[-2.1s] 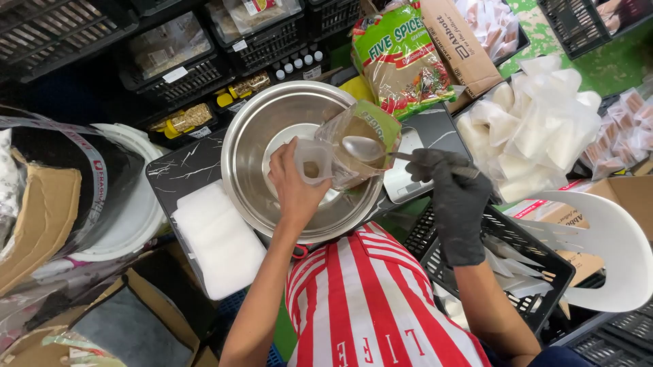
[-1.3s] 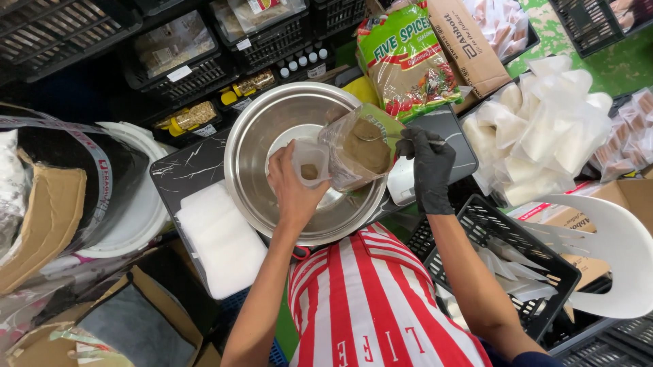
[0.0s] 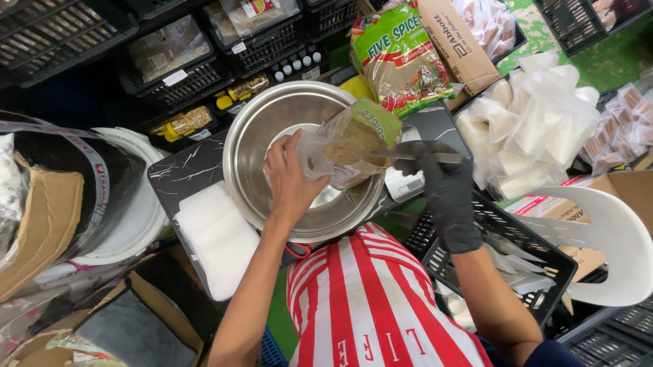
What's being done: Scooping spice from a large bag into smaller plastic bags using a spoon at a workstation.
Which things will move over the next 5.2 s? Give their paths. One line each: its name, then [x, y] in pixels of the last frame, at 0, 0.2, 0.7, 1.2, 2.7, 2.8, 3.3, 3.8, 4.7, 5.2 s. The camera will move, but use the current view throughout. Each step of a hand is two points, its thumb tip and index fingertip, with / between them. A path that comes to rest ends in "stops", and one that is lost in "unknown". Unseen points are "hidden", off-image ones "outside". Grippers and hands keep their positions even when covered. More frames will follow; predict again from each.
small clear plastic pouch: [314, 160] [322, 159] [312, 170] [318, 175] [325, 174] [326, 174] [325, 177] [323, 177] [325, 184] [307, 196]
metal spoon: [386, 154] [339, 170] [405, 151] [379, 160] [375, 161] [380, 162] [398, 152] [398, 152] [339, 200] [358, 209]
left hand: [322, 176]/[299, 131] [326, 180]/[305, 134] [330, 182]/[301, 140] [338, 185]/[306, 146] [342, 183]/[313, 145] [343, 184]/[314, 146] [343, 187]/[314, 150] [342, 186]/[312, 149] [338, 201]/[311, 156] [325, 204]/[293, 170]
right hand: [412, 141]/[403, 145] [342, 180]/[343, 181] [433, 150]/[422, 153] [384, 163]/[380, 151] [403, 158]/[391, 156] [416, 152]/[403, 157] [433, 143]/[405, 151] [436, 143]/[408, 151] [352, 220]/[354, 207] [375, 227]/[375, 226]

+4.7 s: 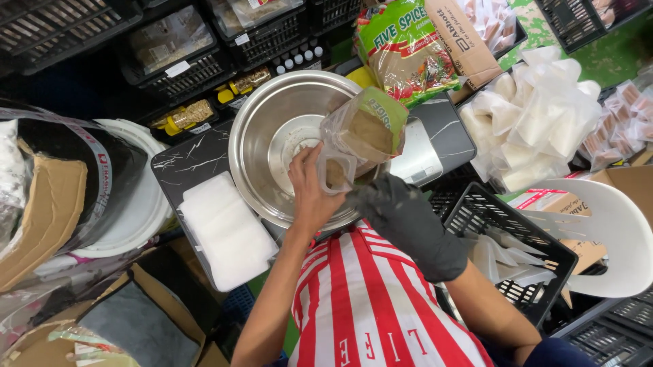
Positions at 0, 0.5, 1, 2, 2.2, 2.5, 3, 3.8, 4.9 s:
small clear plastic pouch: [335, 171] [316, 183] [400, 217] [438, 142] [439, 142] [445, 140] [458, 170] [305, 165] [318, 167]
metal spoon: [350, 186] [373, 190] [432, 143] [535, 86] [511, 96] [504, 102] [489, 108] [402, 129] [423, 119]
left hand: [346, 188]/[321, 143] [334, 191]/[303, 156] [407, 241]/[404, 183] [434, 176]/[424, 126] [430, 172]/[424, 123] [469, 177]/[434, 106] [474, 191]/[461, 134] [326, 166]/[285, 138] [344, 174]/[298, 142]
right hand: [362, 205]/[364, 193] [390, 207]/[391, 206] [445, 153]/[435, 148] [598, 93]/[567, 85] [578, 98]/[549, 90] [569, 106]/[549, 98] [543, 106]/[516, 101] [431, 114]/[415, 117] [468, 106]/[446, 109]

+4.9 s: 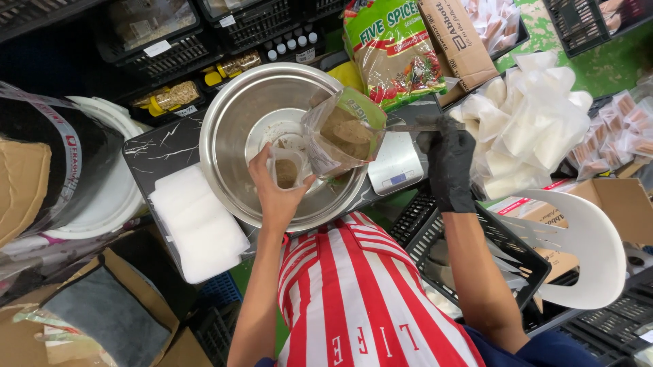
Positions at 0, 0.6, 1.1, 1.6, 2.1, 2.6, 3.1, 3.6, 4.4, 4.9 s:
small clear plastic pouch: [287, 170] [308, 162] [303, 168] [435, 177] [423, 154] [423, 154] [426, 158] [349, 212] [283, 165] [283, 164]
metal spoon: [398, 128] [341, 157] [407, 136] [522, 131] [549, 124] [491, 125] [490, 132] [418, 128] [392, 141] [382, 136]
left hand: [314, 179]/[267, 144] [325, 177]/[283, 135] [330, 183]/[285, 138] [450, 203]/[444, 141] [438, 200]/[410, 125] [404, 198]/[395, 152] [432, 177]/[427, 134] [378, 220]/[337, 175] [318, 173]/[249, 143] [320, 179]/[252, 140]
right hand: [443, 119]/[422, 120] [376, 127]/[350, 142] [453, 123]/[441, 148] [603, 142]/[564, 136] [639, 149]/[591, 134] [571, 141]/[529, 124] [571, 145]/[533, 133] [427, 133]/[421, 131] [421, 121]/[398, 131] [423, 118]/[398, 123]

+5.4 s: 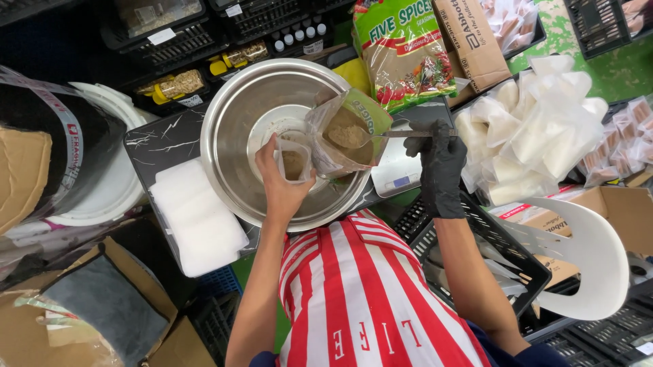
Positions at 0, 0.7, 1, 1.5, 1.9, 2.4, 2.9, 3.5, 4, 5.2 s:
small clear plastic pouch: [293, 162] [307, 162] [303, 166] [422, 212] [428, 158] [427, 158] [427, 158] [405, 214] [278, 176] [293, 167]
metal spoon: [393, 134] [330, 180] [362, 169] [455, 124] [503, 125] [489, 130] [482, 129] [463, 133] [359, 153] [389, 143]
left hand: [315, 172]/[274, 132] [326, 176]/[287, 132] [326, 175]/[282, 134] [434, 243]/[439, 170] [438, 183]/[427, 125] [406, 209]/[395, 179] [429, 203]/[416, 129] [419, 238]/[407, 174] [302, 182]/[255, 143] [313, 179]/[271, 139]
right hand: [440, 121]/[419, 127] [336, 197]/[339, 188] [403, 173]/[387, 182] [508, 120]/[477, 116] [571, 131]/[536, 121] [558, 141]/[526, 132] [555, 142]/[524, 134] [501, 155]/[490, 149] [375, 159]/[365, 150] [423, 150]/[405, 142]

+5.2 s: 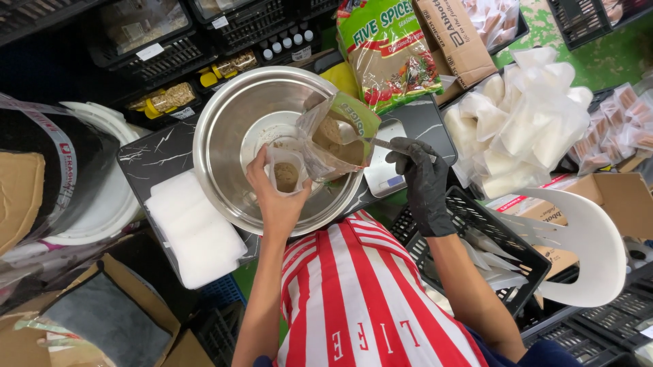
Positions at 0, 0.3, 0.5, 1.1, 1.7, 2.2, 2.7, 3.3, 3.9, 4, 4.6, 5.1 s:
small clear plastic pouch: [287, 172] [288, 173] [288, 170] [294, 168] [387, 178] [328, 129] [292, 138] [288, 141] [438, 149] [454, 150] [418, 156] [418, 156]
metal spoon: [380, 143] [380, 145] [384, 149] [336, 183] [496, 154] [476, 166] [417, 173] [413, 169] [585, 153] [588, 157] [591, 142] [546, 125]
left hand: [307, 183]/[263, 146] [310, 183]/[265, 146] [312, 179]/[264, 143] [315, 170]/[266, 142] [428, 204]/[362, 128] [356, 130]/[278, 99] [313, 135]/[253, 122] [303, 147]/[248, 122] [466, 170]/[429, 100] [473, 170]/[449, 107] [437, 191]/[401, 131] [390, 181]/[386, 135]
right hand: [413, 148]/[395, 140] [414, 150]/[397, 142] [428, 158]/[408, 152] [358, 216]/[348, 210] [564, 188]/[523, 172] [550, 211]/[510, 194] [467, 200]/[438, 179] [461, 197]/[431, 172] outside/[629, 173] outside/[636, 177] outside/[634, 163] [639, 156]/[578, 137]

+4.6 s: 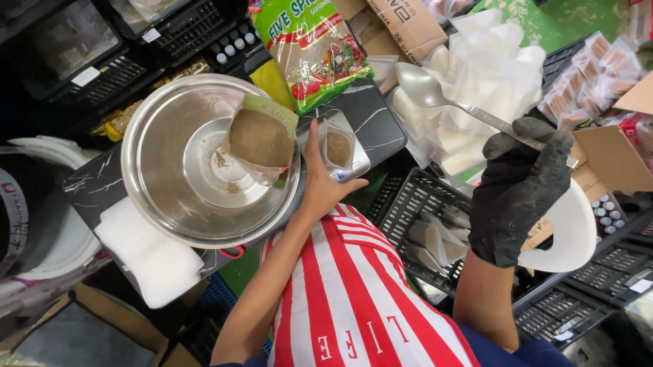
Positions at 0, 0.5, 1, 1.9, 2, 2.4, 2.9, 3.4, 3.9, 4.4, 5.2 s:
small clear plastic pouch: [339, 147] [339, 147] [339, 147] [165, 223] [152, 212] [178, 191] [197, 181] [205, 175] [199, 205] [145, 191] [192, 174]
metal spoon: [474, 112] [427, 101] [417, 101] [276, 141] [265, 139] [272, 142] [281, 150] [210, 205] [320, 156] [295, 161] [245, 193]
left hand: [366, 180]/[313, 124] [322, 176]/[306, 130] [362, 180]/[315, 114] [203, 223]/[133, 181] [188, 208]/[113, 176] [204, 193]/[148, 166] [224, 184]/[164, 158] [223, 182]/[165, 153] [233, 217]/[164, 154] [193, 189]/[92, 158] [220, 174]/[145, 160]
right hand: [564, 142]/[520, 129] [512, 122]/[463, 109] [499, 122]/[454, 111] [295, 137]/[285, 139] [280, 135]/[272, 134] [287, 136]/[274, 129] [317, 160]/[303, 152] [224, 236]/[219, 225] [369, 174]/[353, 172] [323, 189]/[319, 173] [275, 204]/[277, 204]

